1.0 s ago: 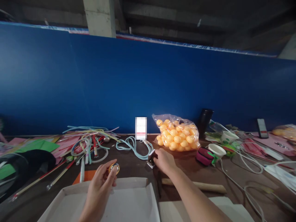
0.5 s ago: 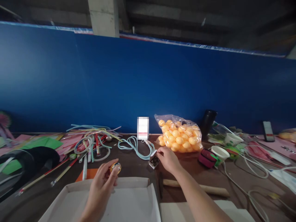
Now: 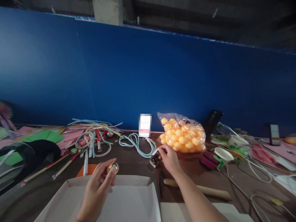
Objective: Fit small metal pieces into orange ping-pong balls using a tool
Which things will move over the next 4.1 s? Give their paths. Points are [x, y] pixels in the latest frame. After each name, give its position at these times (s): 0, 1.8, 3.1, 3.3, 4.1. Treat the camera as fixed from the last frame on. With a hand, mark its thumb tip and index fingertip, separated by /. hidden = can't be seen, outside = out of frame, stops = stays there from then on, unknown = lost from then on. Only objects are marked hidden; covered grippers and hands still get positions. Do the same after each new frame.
orange ping-pong ball with silver cap: [113, 168] [110, 172] [143, 145] [151, 153] [152, 156]
left hand: [114, 169]/[114, 160] [111, 173]/[112, 163] [143, 146]/[140, 140] [153, 150]/[150, 145] [155, 159]/[154, 151]

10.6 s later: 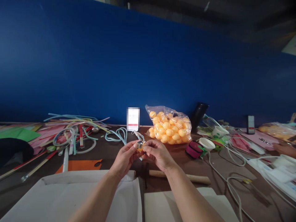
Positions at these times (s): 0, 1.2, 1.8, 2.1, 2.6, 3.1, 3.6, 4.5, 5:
orange ping-pong ball with silver cap: [141, 146] [141, 146] [142, 146] [142, 146] [136, 142] [136, 141] [139, 143] stops
wooden-handled hammer: [175, 176] [175, 176] [175, 176] [175, 176] [175, 176] [173, 167] [171, 156] stops
left hand: [138, 144]/[142, 141] [137, 144]/[142, 141] [139, 144]/[143, 142] [139, 144]/[143, 141] [133, 142]/[135, 141] [133, 141]/[134, 141] [138, 143]/[138, 142] stops
right hand: [145, 146]/[146, 146] [145, 147]/[146, 147] [144, 146]/[147, 148] [144, 147]/[147, 148] [165, 168]/[163, 165] [170, 169]/[164, 164] [167, 159]/[163, 148] stops

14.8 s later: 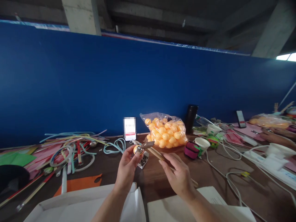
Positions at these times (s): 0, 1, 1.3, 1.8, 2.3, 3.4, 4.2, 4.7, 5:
left hand: [139, 152]/[137, 146] [141, 153]/[136, 146] [141, 153]/[136, 146] [141, 153]/[136, 146] [139, 153]/[137, 145] [134, 151]/[134, 147] stops

